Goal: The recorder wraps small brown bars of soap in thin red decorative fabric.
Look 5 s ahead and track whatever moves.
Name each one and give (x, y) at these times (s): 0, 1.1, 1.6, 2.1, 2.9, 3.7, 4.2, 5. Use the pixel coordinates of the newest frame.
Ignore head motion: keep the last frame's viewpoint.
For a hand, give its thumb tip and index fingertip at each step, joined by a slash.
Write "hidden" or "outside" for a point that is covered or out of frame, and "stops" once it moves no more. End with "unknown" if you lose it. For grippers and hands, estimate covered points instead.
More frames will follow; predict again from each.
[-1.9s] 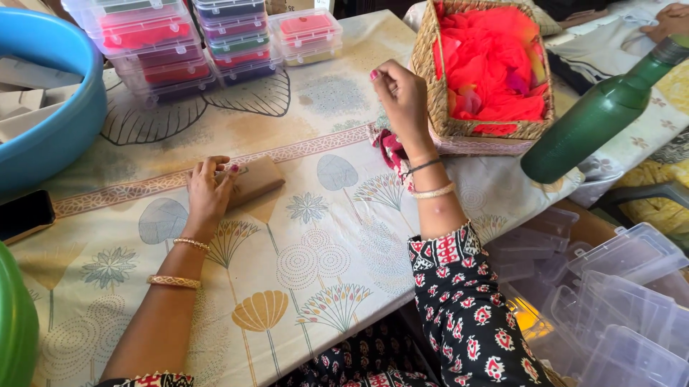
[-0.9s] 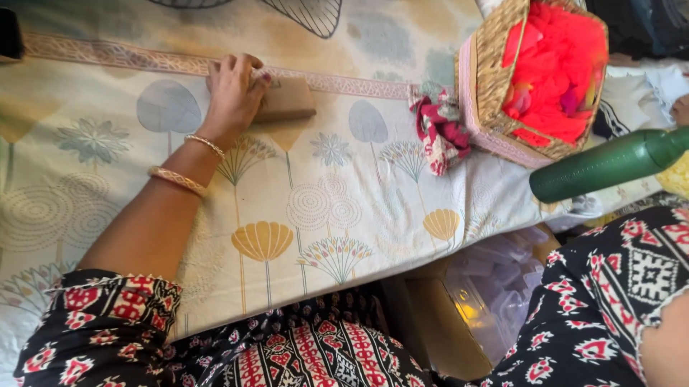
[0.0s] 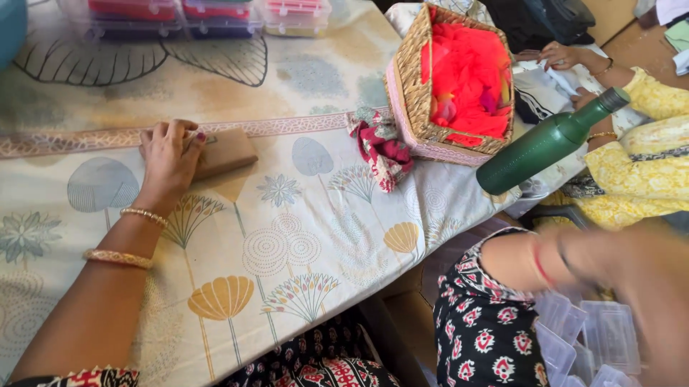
sheer magenta fabric piece: hidden (496, 79) (478, 86) (384, 172) (170, 155) (162, 164) (183, 152) (428, 99)
left hand: (202, 141)/(194, 127) (193, 137)/(184, 127) (206, 135)/(198, 119) (381, 161)/(379, 99) (154, 125)/(162, 114) (128, 130)/(132, 122) (143, 125)/(149, 116) (378, 152)/(399, 131)
right hand: (544, 113)/(538, 117) (513, 68)/(514, 69) (503, 70)/(503, 67) (378, 121)/(376, 116) (428, 120)/(437, 104) (486, 63)/(491, 56) (426, 79)/(428, 64) (433, 101)/(436, 98)

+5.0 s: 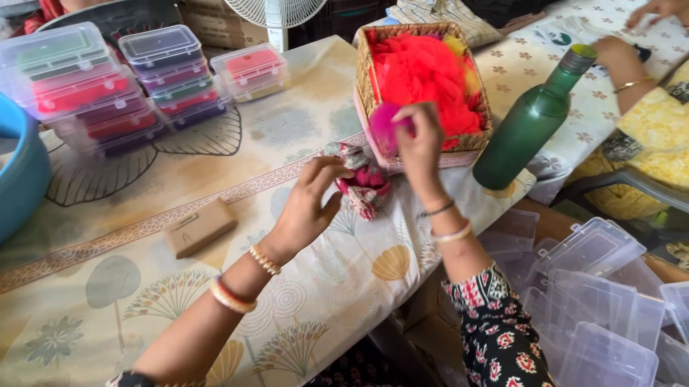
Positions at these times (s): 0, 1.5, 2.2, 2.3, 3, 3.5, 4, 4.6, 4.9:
sheer red fabric piece: hidden (443, 106) (401, 125) (398, 151) (336, 251) (291, 266) (251, 261) (199, 260) (204, 231)
left hand: (339, 198)/(350, 174) (443, 147)/(432, 135) (383, 161)/(381, 151) (379, 182)/(373, 175) (297, 233)/(292, 222) (258, 235)/(247, 230) (219, 223)/(215, 218) (198, 200)/(199, 198) (190, 181)/(206, 181)
right hand: (394, 126)/(393, 124) (512, 47)/(506, 38) (426, 89)/(420, 72) (430, 83)/(420, 68) (395, 118)/(388, 107) (397, 124)/(391, 118) (383, 131)/(405, 145) (386, 97)/(386, 87) (234, 179)/(216, 159)

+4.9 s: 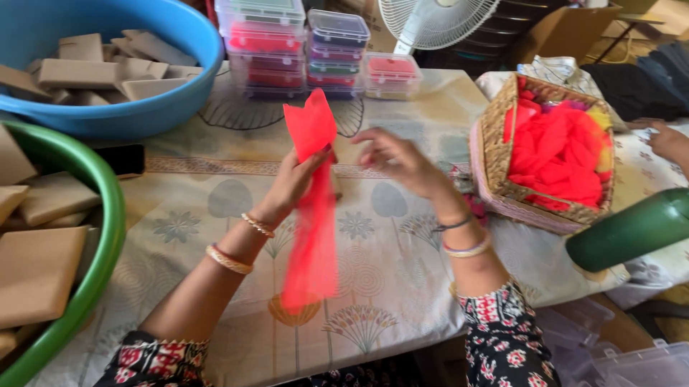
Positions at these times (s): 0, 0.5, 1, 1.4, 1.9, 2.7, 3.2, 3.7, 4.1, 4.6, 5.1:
sheer red fabric piece: (313, 199) (347, 183) (302, 210) (322, 205) (319, 224) (342, 213) (330, 155) (329, 144) (342, 165) (338, 175) (324, 176)
left hand: (323, 152)/(331, 157) (288, 130)/(301, 141) (306, 147)/(313, 144) (303, 141)/(294, 121) (313, 148)/(319, 148) (318, 153)/(320, 143) (273, 135)/(272, 122) (258, 110)/(246, 106) (280, 120)/(290, 115) (285, 123)/(290, 103) (249, 109)/(251, 111)
right hand: (366, 164)/(356, 142) (357, 148)/(355, 146) (334, 168)/(326, 161) (352, 153)/(349, 157) (353, 157)/(360, 161) (343, 175)/(340, 168) (385, 147)/(378, 142) (395, 135)/(392, 132) (385, 140)/(386, 127) (356, 161)/(348, 158) (353, 171)/(351, 168)

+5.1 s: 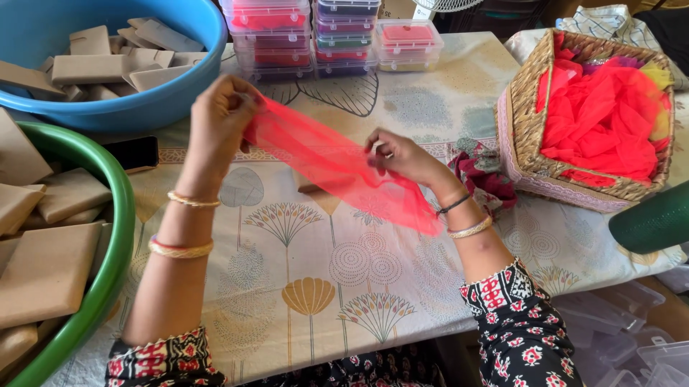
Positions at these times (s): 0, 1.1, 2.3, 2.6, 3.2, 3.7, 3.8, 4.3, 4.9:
small brown soap bar: (320, 176) (320, 176) (320, 176) (320, 176) (320, 176) (341, 166) (342, 165) (373, 151) (351, 137)
sheer red fabric piece: (336, 163) (311, 224) (320, 203) (318, 187) (319, 194) stops
left hand: (255, 99)/(257, 100) (330, 157)/(338, 148) (297, 141)/(310, 136) (273, 128)/(282, 124) (347, 189)/(336, 149) (350, 191)/(323, 152) (351, 193)/(328, 151) (351, 190)/(327, 143) (347, 179)/(314, 139)
right hand: (368, 157)/(366, 153) (368, 140)/(376, 134) (362, 149)/(367, 154) (374, 142)/(375, 144) (373, 152)/(359, 151) (353, 164)/(348, 145) (353, 165)/(349, 147) (387, 161)/(383, 141) (376, 145)/(367, 134)

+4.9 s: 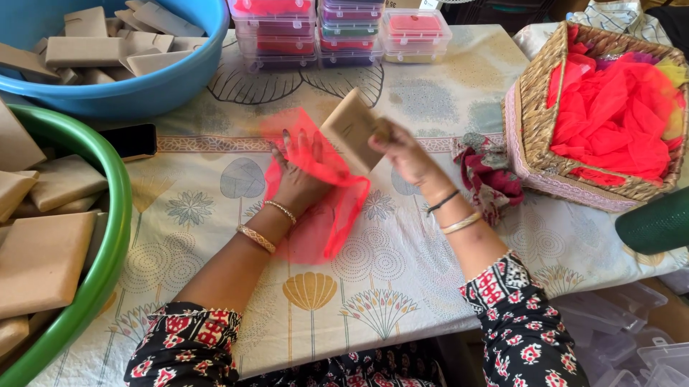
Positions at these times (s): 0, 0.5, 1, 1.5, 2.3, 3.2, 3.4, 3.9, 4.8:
small brown soap bar: (354, 131) (348, 162) (356, 151) (376, 148) (317, 137) (328, 164) (327, 165) (327, 168) (323, 160)
sheer red fabric piece: (318, 190) (307, 189) (307, 175) (319, 177) (313, 175) (304, 192) (311, 202) (313, 200) (301, 173)
left hand: (347, 174)/(314, 133) (342, 175)/(323, 142) (335, 170)/(323, 144) (344, 175)/(339, 158) (365, 192)/(369, 173) (382, 204)/(373, 195) (314, 127)/(313, 122) (314, 147)/(313, 140) (322, 164)/(317, 138)
right hand: (378, 140)/(369, 129) (367, 164)/(360, 155) (373, 158)/(368, 150) (384, 153)/(385, 144) (331, 142)/(331, 135) (339, 161)/(340, 148) (335, 161)/(335, 147) (335, 164)/(331, 155) (348, 132)/(346, 133)

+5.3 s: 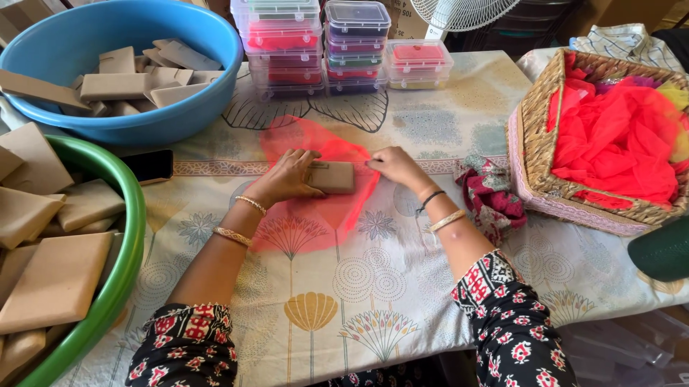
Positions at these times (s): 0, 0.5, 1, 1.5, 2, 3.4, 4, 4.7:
small brown soap bar: (326, 177) (332, 170) (340, 172) (338, 167) (338, 168) (342, 180) stops
sheer red fabric piece: (315, 188) (331, 189) (325, 188) (325, 188) (329, 185) (332, 192) (326, 194) (334, 192)
left hand: (321, 196)/(319, 156) (333, 190)/(325, 148) (318, 185)/(314, 153) (313, 183)/(315, 156) (319, 228)/(314, 209) (328, 198)/(331, 159) (328, 198)/(332, 165) (355, 243)/(349, 227)
right hand: (366, 163)/(375, 168) (385, 156)/(393, 148) (364, 191)/(354, 153) (361, 185)/(357, 153) (374, 177)/(382, 147) (392, 170)/(384, 164) (366, 236)/(355, 220) (360, 169)/(365, 168)

